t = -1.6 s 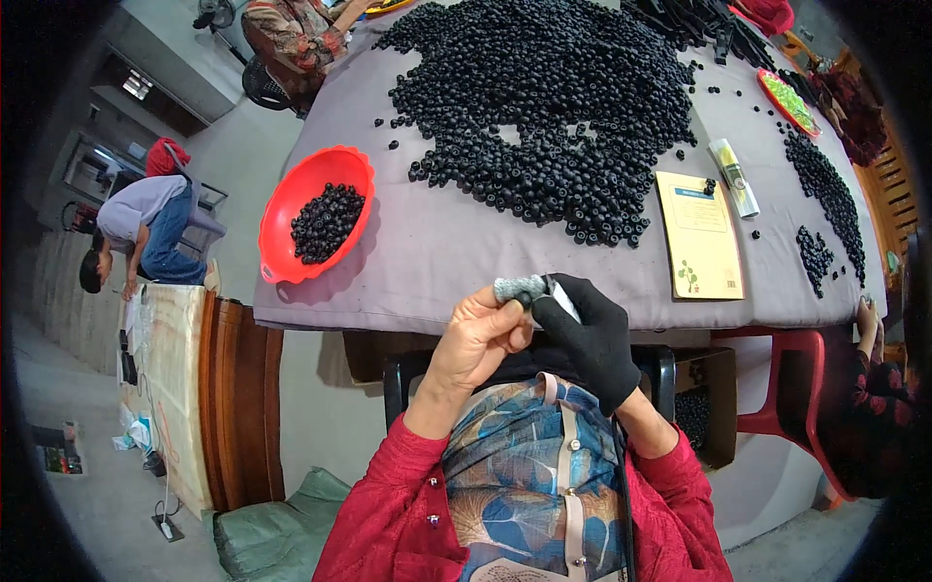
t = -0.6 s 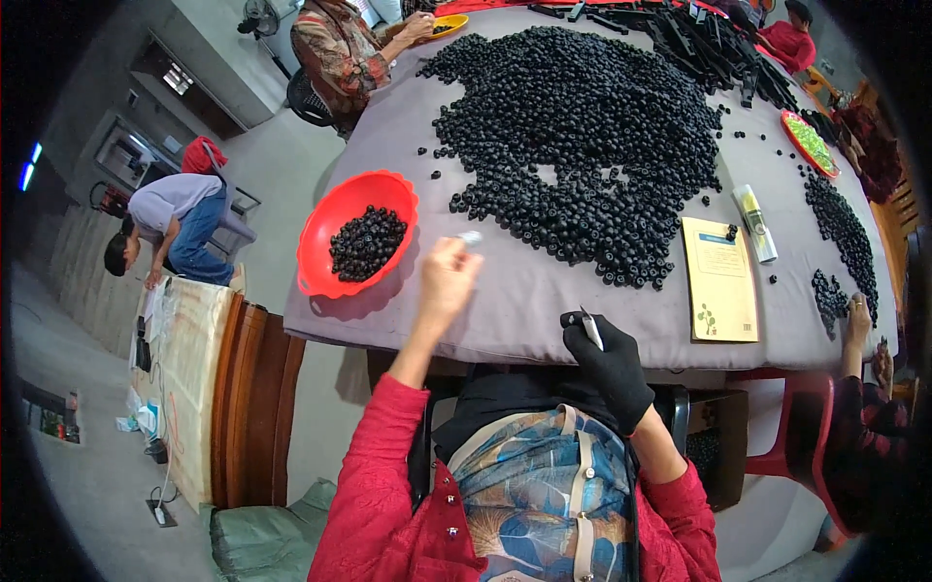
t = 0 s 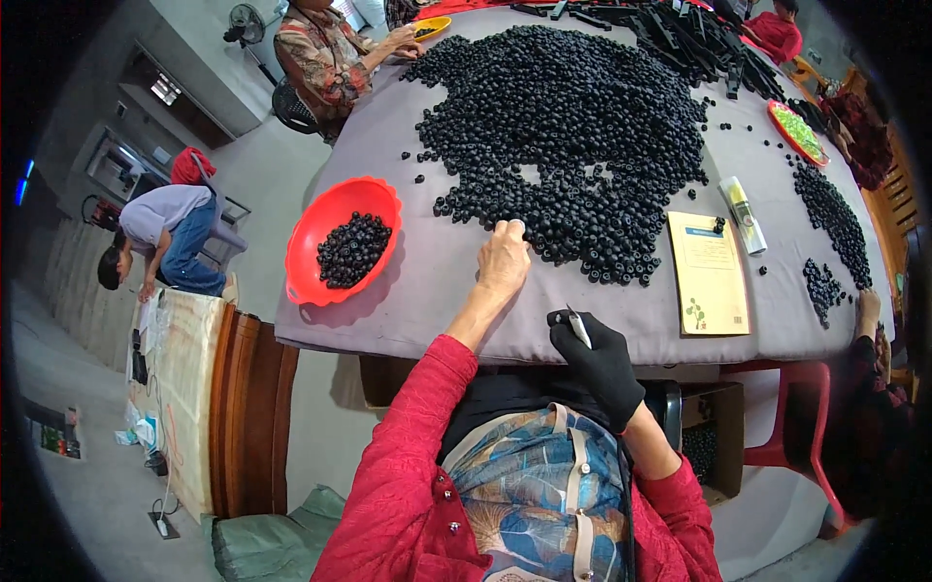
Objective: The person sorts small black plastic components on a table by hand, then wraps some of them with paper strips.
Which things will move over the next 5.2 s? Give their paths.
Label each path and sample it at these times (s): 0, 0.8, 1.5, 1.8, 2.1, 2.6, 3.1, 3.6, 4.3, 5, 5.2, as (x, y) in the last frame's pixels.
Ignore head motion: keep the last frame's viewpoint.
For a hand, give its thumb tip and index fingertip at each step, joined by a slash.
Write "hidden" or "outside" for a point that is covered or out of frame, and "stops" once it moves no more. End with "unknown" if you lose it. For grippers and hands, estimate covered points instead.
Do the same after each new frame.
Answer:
small silver trimming knife: (580, 327) (563, 318) (545, 345) (546, 345) (546, 344) (546, 344) (545, 344) (551, 339) (575, 328) stops
small black plastic ring: hidden (535, 308) (531, 328) (532, 330) (532, 329) (531, 333) (532, 334) (537, 336) hidden hidden hidden
left hand: (524, 245)/(518, 234) (531, 304)/(537, 303) (523, 334)/(536, 317) (526, 335)/(538, 318) (528, 334)/(539, 319) (527, 335)/(541, 324) (531, 337)/(544, 325) (535, 337)/(549, 328) (545, 342)/(557, 336) (358, 240)/(345, 233) (443, 250)/(438, 238)
right hand: (558, 334)/(555, 322) (555, 343)/(553, 324) (542, 365)/(542, 334) (542, 366)/(542, 335) (543, 364)/(544, 333) (543, 365)/(542, 336) (543, 364)/(542, 333) (548, 357)/(545, 333) (547, 356)/(545, 330) (563, 330)/(558, 319) (556, 336)/(551, 323)

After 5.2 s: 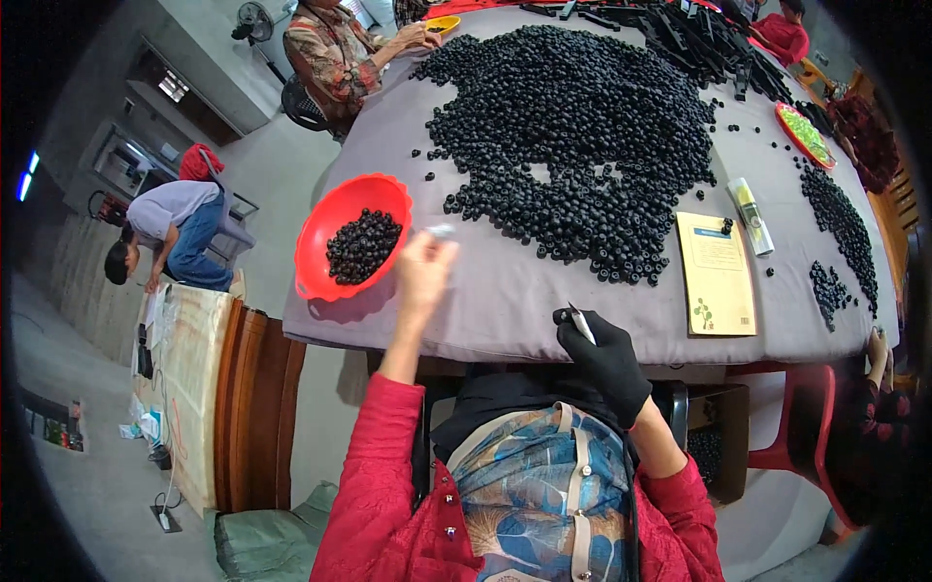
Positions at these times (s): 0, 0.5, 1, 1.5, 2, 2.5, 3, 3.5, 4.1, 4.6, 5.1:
small silver trimming knife: (581, 324) (586, 325) (600, 316) (593, 322) (593, 305) (556, 344) stops
left hand: (453, 248)/(448, 236) (542, 250)/(534, 244) (560, 316)/(576, 324) (558, 334)/(564, 325) (552, 347)/(559, 334) (537, 336)/(544, 321) (538, 337)/(545, 323) (538, 338)/(548, 322) (540, 342)/(550, 326) stops
right hand: (566, 335)/(560, 322) (570, 334)/(564, 322) (577, 323)/(579, 302) (564, 359)/(568, 312) (566, 366)/(580, 316) (558, 365)/(558, 331) (554, 364)/(553, 333) stops

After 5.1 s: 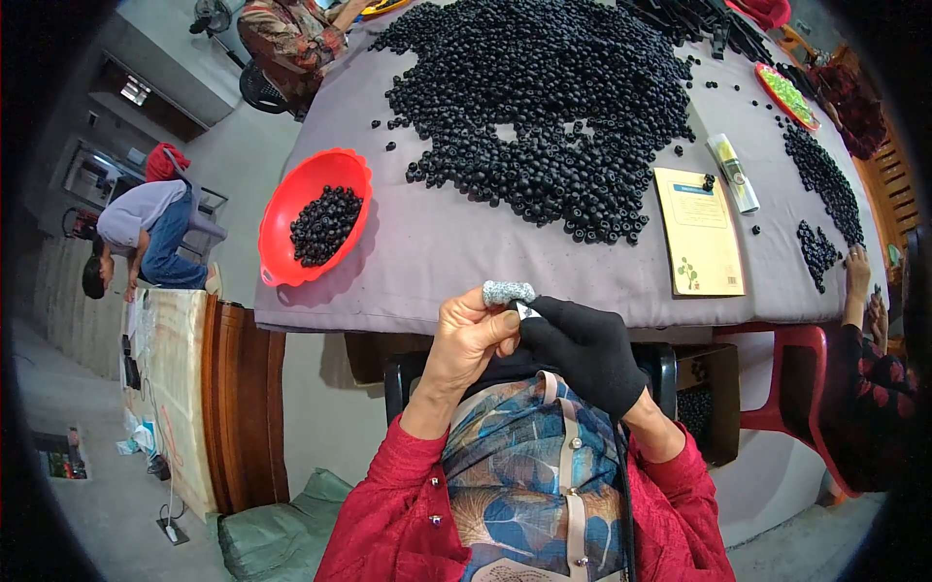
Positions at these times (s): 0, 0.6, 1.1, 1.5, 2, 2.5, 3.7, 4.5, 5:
small silver trimming knife: (527, 310) (525, 315) (526, 312) (527, 311) (538, 293) (569, 294) (563, 288) (572, 277) (567, 281)
left hand: (518, 314)/(525, 294) (509, 309)/(518, 291) (511, 308)/(520, 293) (514, 311)/(523, 293) (512, 305)/(522, 289) (537, 312)/(545, 314) (503, 206)/(493, 191) (540, 290)/(547, 277) (529, 298)/(534, 278)
right hand: (532, 331)/(526, 306) (530, 336)/(527, 306) (532, 333)/(528, 305) (531, 331)/(528, 305) (537, 331)/(533, 300) (534, 342)/(533, 299) (545, 298)/(538, 285) (553, 284)/(548, 275) (542, 314)/(539, 285)

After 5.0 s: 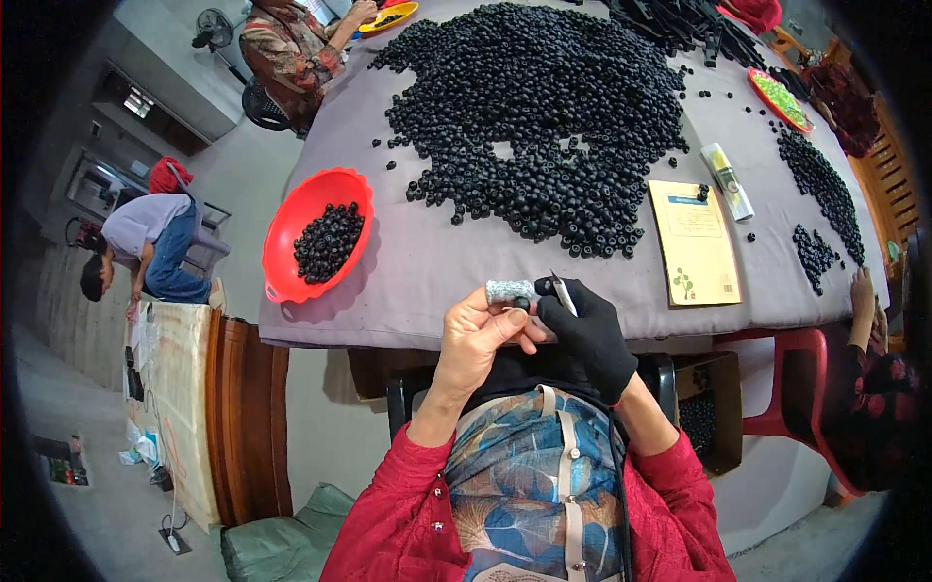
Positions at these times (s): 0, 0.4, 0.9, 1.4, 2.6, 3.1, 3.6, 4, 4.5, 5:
small silver trimming knife: (562, 295) (532, 319) (527, 326) (526, 327) (526, 337) (526, 336) (523, 336) (522, 329) (535, 311) (532, 313)
small black plastic ring: (521, 304) (508, 310) (510, 313) (508, 313) (509, 326) (510, 326) (505, 319) (503, 315) hidden hidden
left hand: (525, 313)/(530, 293) (508, 319)/(513, 302) (509, 320)/(514, 300) (508, 321)/(515, 302) (513, 334)/(521, 312) (516, 334)/(522, 314) (504, 327)/(513, 305) (503, 319)/(510, 300) (353, 252)/(346, 239) (459, 232)/(452, 222)
right hand: (538, 328)/(535, 300) (532, 338)/(525, 314) (526, 346)/(525, 313) (527, 345)/(525, 315) (527, 357)/(524, 327) (529, 354)/(526, 328) (526, 355)/(522, 324) (524, 347)/(521, 319) (535, 346)/(534, 317) (532, 334)/(533, 311)

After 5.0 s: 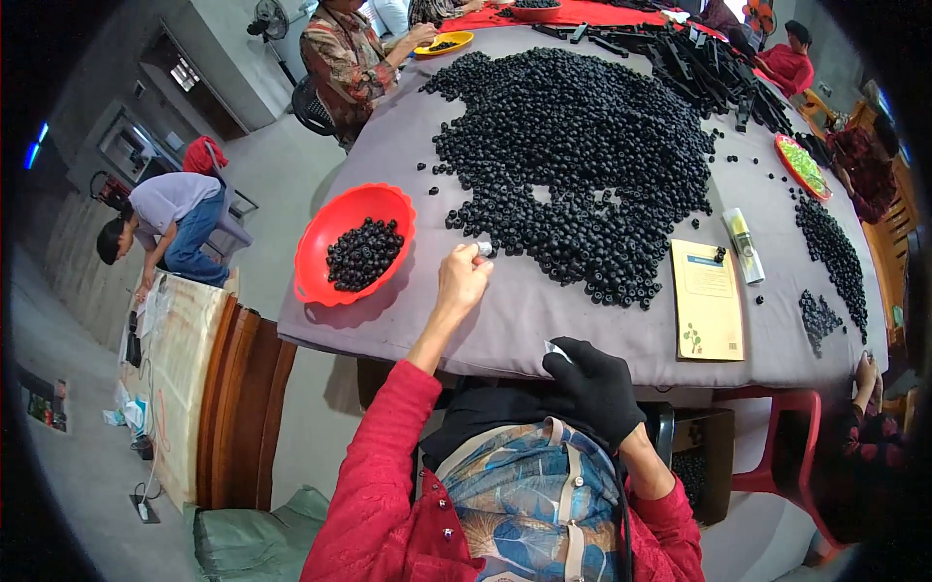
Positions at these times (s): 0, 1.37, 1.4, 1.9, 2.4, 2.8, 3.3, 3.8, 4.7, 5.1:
small silver trimming knife: (555, 349) (580, 349) (580, 350) (588, 354) (583, 359) (549, 364) stops
left hand: (491, 266)/(486, 255) (548, 365)/(557, 348) (548, 365)/(556, 348) (543, 361)/(557, 347) (541, 368)/(552, 355) (530, 357)/(542, 340) (532, 356)/(543, 338) (529, 355)/(542, 340) (527, 356)/(542, 343) (530, 361)/(545, 348)
right hand: (552, 368)/(555, 348) (552, 372)/(563, 334) (552, 371)/(564, 333) (558, 375)/(573, 335) (557, 373)/(572, 332) (553, 382)/(553, 354) (552, 383)/(553, 351) (552, 381)/(552, 353) stops

